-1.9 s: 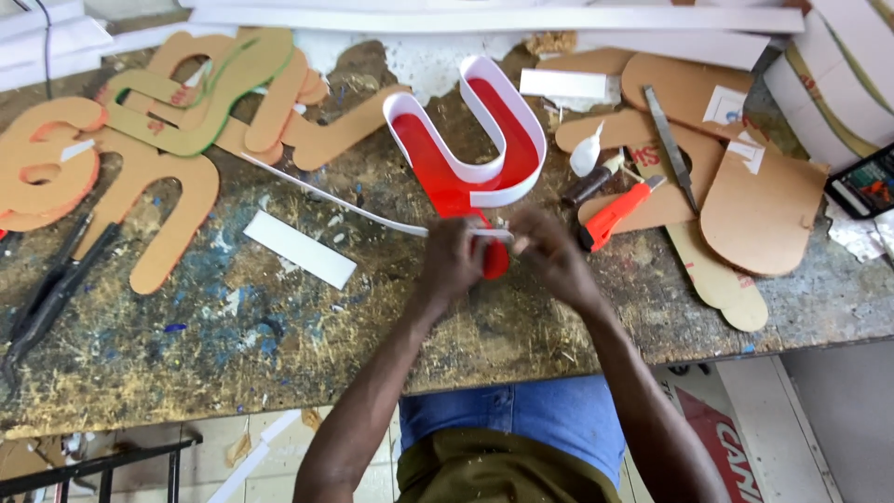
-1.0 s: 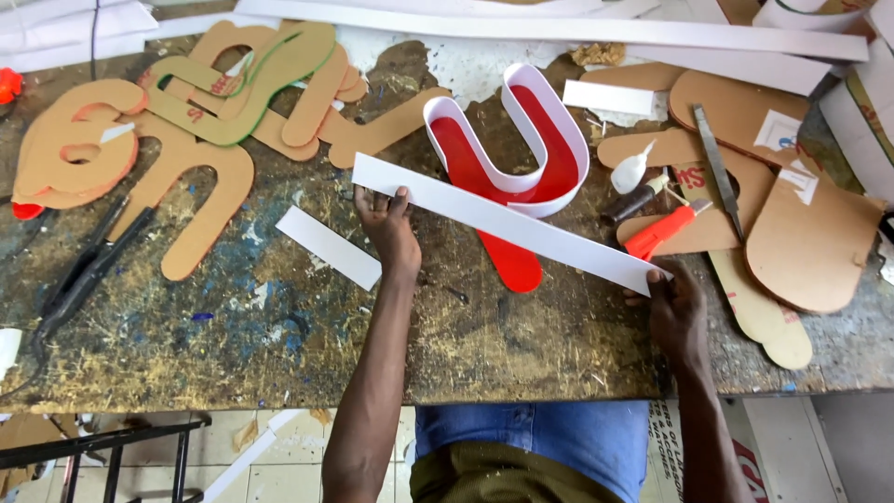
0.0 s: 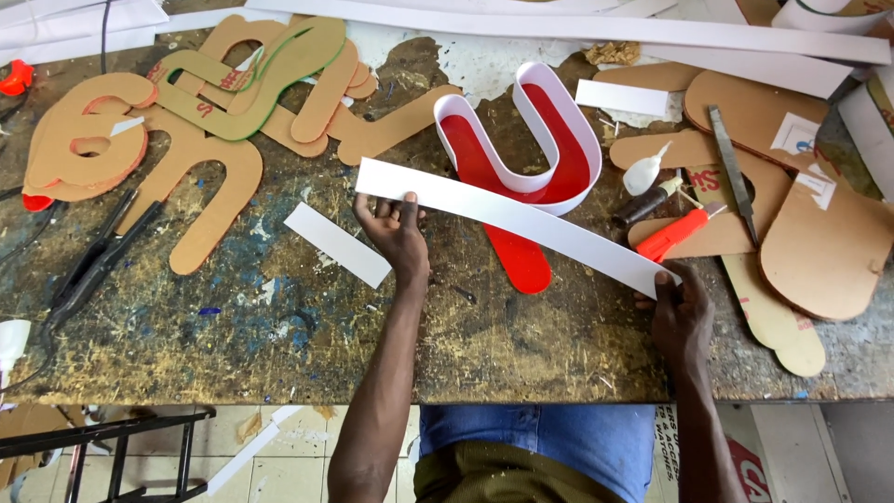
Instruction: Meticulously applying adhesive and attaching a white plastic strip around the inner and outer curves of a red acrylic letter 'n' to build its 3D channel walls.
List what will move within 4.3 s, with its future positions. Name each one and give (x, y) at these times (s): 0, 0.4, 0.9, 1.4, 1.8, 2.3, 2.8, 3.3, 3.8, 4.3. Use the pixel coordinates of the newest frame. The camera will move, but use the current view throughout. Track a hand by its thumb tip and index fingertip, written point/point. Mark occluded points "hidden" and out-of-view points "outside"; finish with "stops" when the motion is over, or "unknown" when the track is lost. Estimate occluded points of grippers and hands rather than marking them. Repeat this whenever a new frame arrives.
long white plastic strip: (517, 218) (486, 269) (481, 289) (479, 235) (375, 222) (387, 221) (346, 229) (356, 217) (336, 243) (342, 216)
red acrylic letter with white walls: (514, 175) (514, 175) (514, 175) (514, 175) (514, 175) (514, 170) (507, 198) (543, 225) stops
small white glue bottle: (643, 173) (643, 173) (643, 173) (643, 173) (643, 173) (643, 173) (643, 173) (643, 173) (647, 172) (561, 222)
left hand: (407, 193)/(364, 185) (390, 197)/(391, 181) (398, 199)/(409, 180) (410, 177)/(389, 165) (427, 163)/(430, 123) (451, 270)/(472, 250) (428, 250)/(429, 237) (438, 248)/(445, 240) (437, 250)/(436, 241) (433, 258)/(439, 233)
right hand: (667, 271)/(662, 262) (643, 289)/(634, 281) (627, 303)/(622, 294) (630, 301)/(618, 291) (548, 318)/(546, 301) (570, 215)/(562, 196) (489, 250)/(485, 248) (566, 217)/(556, 209) (631, 181)/(675, 147) (548, 228)/(559, 205)

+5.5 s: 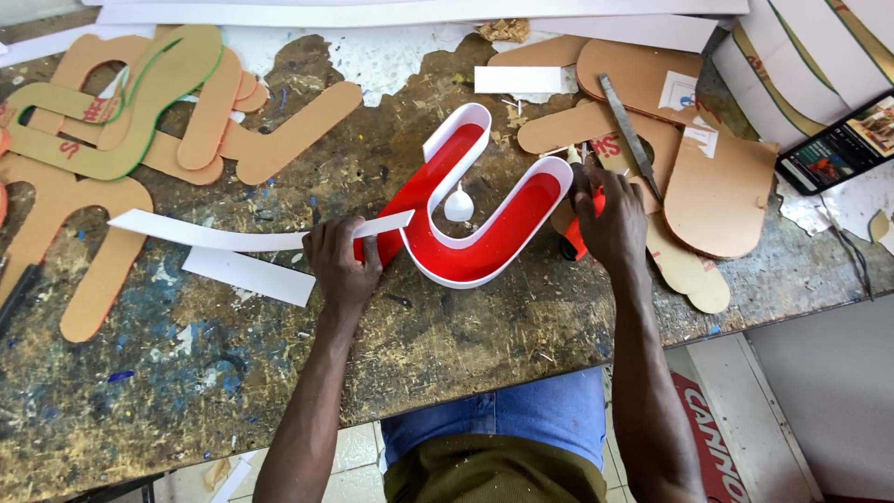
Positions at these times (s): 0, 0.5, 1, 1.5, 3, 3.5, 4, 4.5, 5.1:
long white plastic strip: (261, 242) (261, 243) (254, 244) (255, 241) (264, 241) (264, 277) (239, 302) (237, 317) (234, 317)
red acrylic letter with white walls: (461, 217) (461, 217) (461, 217) (461, 217) (464, 216) (479, 203) (457, 225) (459, 234) (459, 234)
dark brown bottle with cream nozzle: (580, 177) (594, 134) (473, 163) (503, 217) stops
orange utility knife: (583, 228) (583, 228) (583, 228) (591, 213) (531, 178) stops
left hand: (371, 230)/(363, 221) (374, 233)/(369, 227) (372, 233)/(365, 227) (373, 233)/(368, 225) (384, 224)/(376, 218) (380, 226)/(368, 211) (351, 248)/(339, 242) (355, 266)/(345, 260) (353, 266)/(345, 258)
right hand: (579, 199)/(590, 181) (587, 175)/(607, 134) (476, 186)/(476, 152) (573, 197)/(590, 165) (511, 226)/(517, 233) (528, 214)/(535, 228) (482, 253)/(492, 263) (596, 258)/(605, 240) (585, 238)/(590, 214)

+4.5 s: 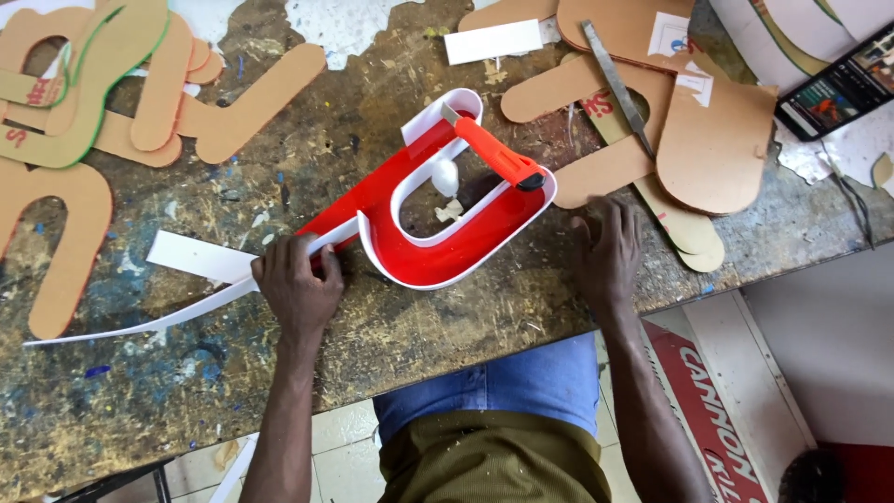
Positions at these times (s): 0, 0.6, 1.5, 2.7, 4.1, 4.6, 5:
long white plastic strip: (203, 306) (200, 307) (233, 290) (271, 280) stops
red acrylic letter with white walls: (433, 207) (433, 207) (474, 218) (489, 188) (476, 178) stops
small white glue bottle: (444, 176) (444, 176) (444, 176) (444, 176) (400, 191) (397, 193) (392, 195)
brown paper-backed letter cutout: (603, 120) (600, 103) (590, 82) stops
left hand: (327, 245)/(315, 239) (325, 245)/(315, 237) (365, 253)/(356, 241) (388, 221)/(391, 217) (400, 220)/(406, 218) stops
right hand: (581, 220)/(590, 201) (570, 200)/(574, 173) (525, 280)/(527, 254) (511, 218)/(517, 189) (468, 197)/(475, 178) (464, 196)/(483, 187) (463, 198)/(478, 186)

